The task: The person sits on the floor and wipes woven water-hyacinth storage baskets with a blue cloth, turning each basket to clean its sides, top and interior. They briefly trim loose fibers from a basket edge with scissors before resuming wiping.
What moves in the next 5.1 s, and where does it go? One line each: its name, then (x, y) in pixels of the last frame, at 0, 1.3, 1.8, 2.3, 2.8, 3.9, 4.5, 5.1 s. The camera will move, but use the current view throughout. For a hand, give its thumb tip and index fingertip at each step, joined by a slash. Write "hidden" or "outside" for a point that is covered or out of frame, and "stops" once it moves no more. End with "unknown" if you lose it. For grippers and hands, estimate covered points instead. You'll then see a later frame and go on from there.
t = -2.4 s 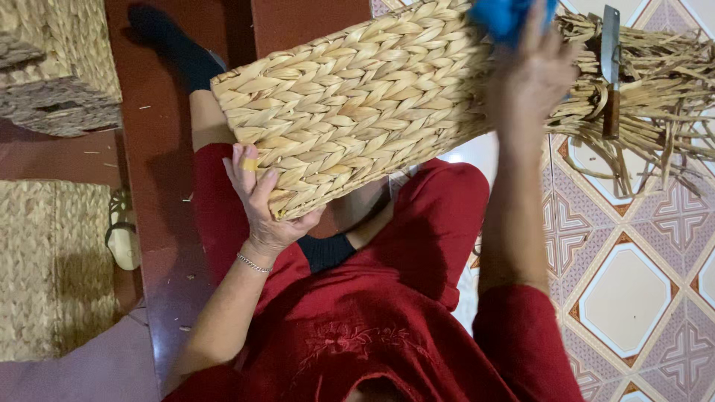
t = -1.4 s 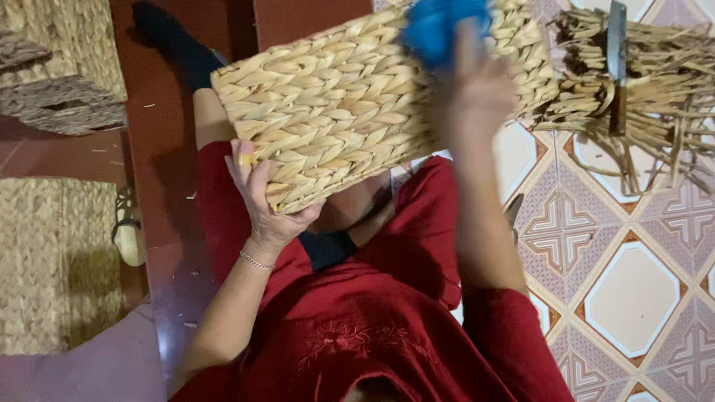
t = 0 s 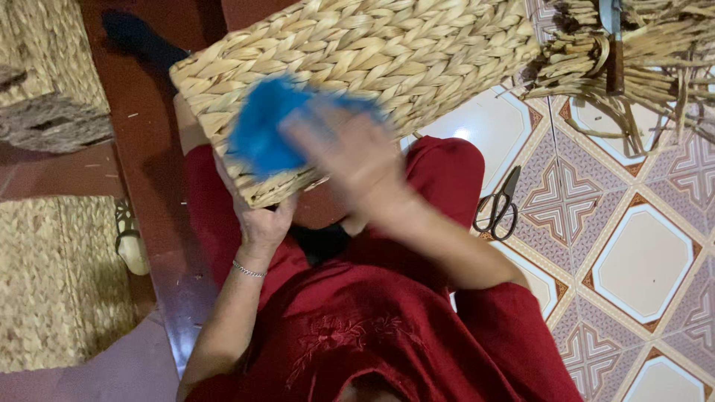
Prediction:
woven water-hyacinth basket: (352, 80) (354, 75) (364, 71) (359, 64) (361, 64) (347, 82) (347, 77) (356, 69)
blue cloth: (279, 125) outside (233, 160) outside (252, 151) (415, 42) (241, 175) outside
left hand: (297, 193)/(264, 167) (317, 177)/(233, 139) (303, 193)/(276, 162) (311, 174)/(224, 138) (302, 190)/(258, 158) (298, 189)/(228, 158) (289, 192)/(261, 163) (304, 180)/(227, 146)
right hand: (322, 148)/(293, 119) outside (276, 185)/(230, 151) outside (299, 169)/(265, 136) (449, 63)/(454, 27) (259, 203)/(231, 177) (505, 29)/outside

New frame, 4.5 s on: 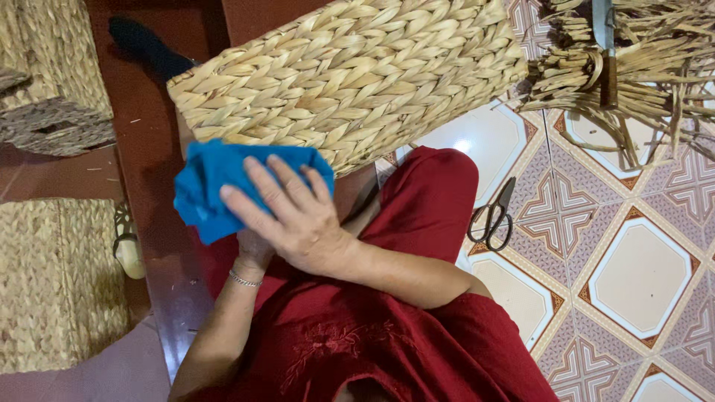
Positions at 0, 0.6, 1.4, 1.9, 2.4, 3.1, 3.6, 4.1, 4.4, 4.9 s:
woven water-hyacinth basket: (346, 89) (354, 83) (355, 75) (352, 89) (352, 86) (346, 84) (344, 89) (349, 85) (339, 95) (341, 91)
blue cloth: (237, 184) (491, 14) (345, 17) (315, 55) (342, 77) (234, 171) (480, 18) (232, 180) (462, 37) (264, 158)
left hand: (287, 201)/(261, 172) (301, 189)/(226, 155) (305, 189)/(228, 152) (295, 193)/(229, 162) (295, 197)/(238, 165) (279, 200)/(247, 178) (289, 194)/(258, 170) (281, 203)/(262, 182) (287, 198)/(260, 175) (277, 204)/(252, 181)
right hand: (254, 211)/(227, 186) (498, 47)/(531, 9) (397, 42)/outside (359, 97)/(340, 57) (361, 100)/(355, 72) (257, 211)/(220, 184) (478, 51)/(506, 13) (267, 206)/(231, 188) (471, 70)/(484, 36) (285, 201)/(262, 180)

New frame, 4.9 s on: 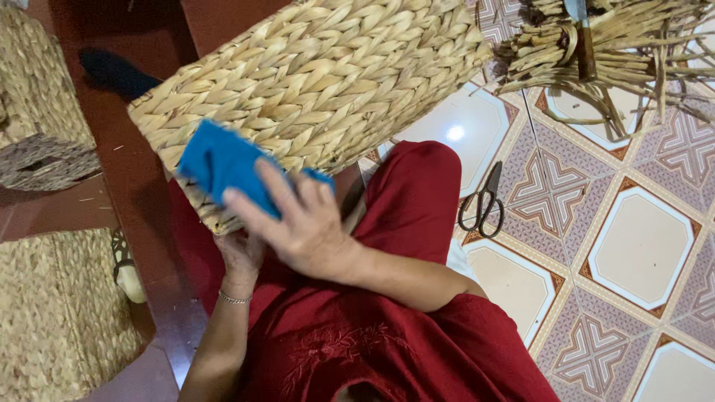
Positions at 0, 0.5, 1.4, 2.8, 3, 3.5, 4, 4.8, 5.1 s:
woven water-hyacinth basket: (313, 92) (312, 93) (320, 83) (173, 79) (162, 104) (197, 123) (154, 118) (176, 129) (170, 136)
blue cloth: (232, 168) (451, 24) (482, 27) outside (160, 99) (227, 177) (226, 196) (206, 192) (221, 38)
left hand: (262, 212)/(235, 191) (273, 198)/(230, 177) (275, 199)/(220, 167) (125, 205)/(79, 177) (115, 215)/(110, 187) (189, 200)/(182, 187) (164, 186)/(166, 188) (146, 196)/(162, 224) (168, 200)/(179, 222)
right hand: (261, 208)/(230, 189) (447, 65)/(469, 26) (490, 67)/(510, 29) (333, 10)/outside (237, 141)/(198, 85) (267, 191)/(231, 174) (277, 206)/(237, 191) (244, 204)/(221, 187) (240, 43)/(223, 5)

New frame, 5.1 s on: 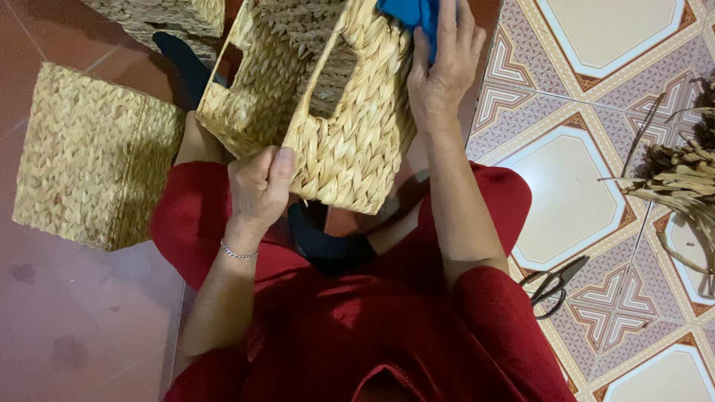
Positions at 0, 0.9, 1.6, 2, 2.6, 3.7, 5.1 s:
woven water-hyacinth basket: (318, 89) (321, 88) (311, 76) (310, 74) (315, 80) (310, 72) (315, 84)
blue cloth: (413, 17) (393, 13) (412, 11) (287, 180) (306, 129) (305, 183) (327, 96)
left hand: (287, 151)/(280, 170) (268, 134)/(265, 160) (228, 105)/(244, 102) (228, 111)/(241, 107) (232, 117)/(248, 110) (241, 113)/(242, 147) (230, 115)/(233, 157)
right hand: (424, 29)/outside (401, 52)/(416, 12) (422, 39)/outside (328, 211)/(306, 195) (339, 173)/(321, 150) (343, 204)/(321, 191) (345, 138)/(333, 117)

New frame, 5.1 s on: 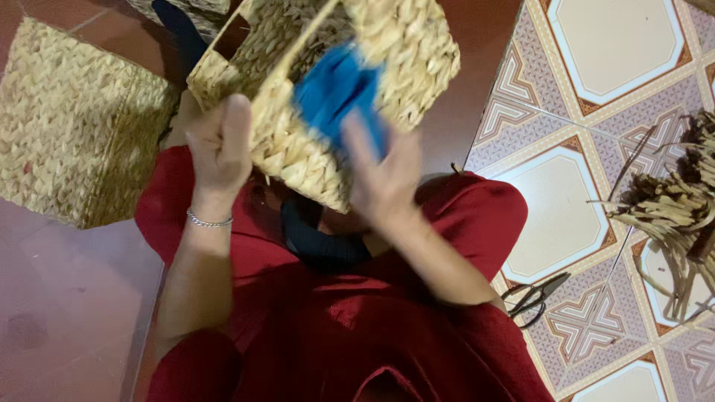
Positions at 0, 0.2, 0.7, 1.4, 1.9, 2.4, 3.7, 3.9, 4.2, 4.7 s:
woven water-hyacinth basket: (326, 80) (326, 80) (323, 90) (319, 87) (332, 82) (327, 86) (321, 106) (319, 107) (319, 121) (343, 105)
blue cloth: (338, 95) (291, 192) (406, 60) (422, 27) (320, 199) (423, 48) (477, 87) (471, 92) (457, 99) (497, 156)
left hand: (235, 103)/(233, 146) (230, 103)/(230, 140) (247, 116)/(250, 137) (267, 114)/(260, 140) (253, 120)/(251, 150) (268, 126)/(261, 152) (324, 149)/(333, 150) (342, 24)/(341, 31) (386, 16)/(368, 11) (364, 173)/(381, 124)
right hand: (351, 139)/(344, 117) (326, 219)/(304, 209) (410, 111)/(419, 79) (435, 49)/(453, 16) (353, 224)/(332, 209) (421, 100)/(439, 67) (480, 97)/(478, 75) (474, 104)/(474, 80) (465, 114)/(464, 88) (485, 179)/(495, 149)

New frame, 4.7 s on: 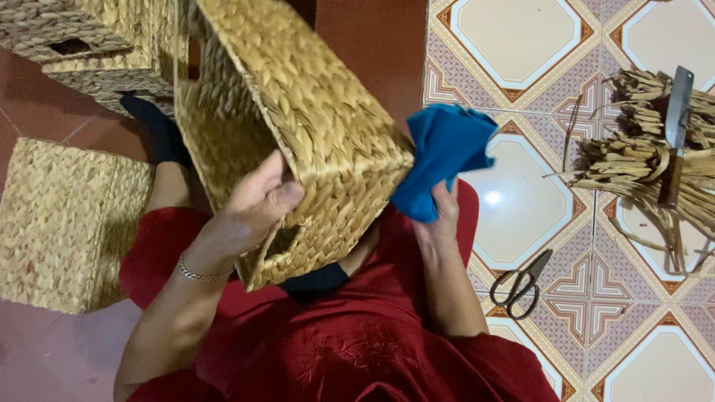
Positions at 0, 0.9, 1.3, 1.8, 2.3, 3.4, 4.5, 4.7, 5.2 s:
woven water-hyacinth basket: (285, 140) (380, 131) (361, 117) (366, 123) (366, 125) (343, 127) (353, 116) stops
blue cloth: (444, 154) (485, 269) (353, 273) (374, 164) (375, 90) (437, 11) (363, 56) (279, 214) outside
left hand: (297, 186)/(314, 146) (302, 243)/(335, 200) (262, 179)/(278, 180) (260, 162)/(270, 169) (266, 169)/(277, 165) (238, 144)/(258, 159) (238, 150)/(255, 156) (238, 155)/(255, 163) (240, 149)/(259, 154)
right hand: (437, 177)/(442, 149) (453, 262)/(477, 243) (385, 286)/(389, 261) (376, 231)/(395, 189) (400, 118)/(390, 102) outside (385, 104)/(369, 80) (304, 245)/(281, 232) outside

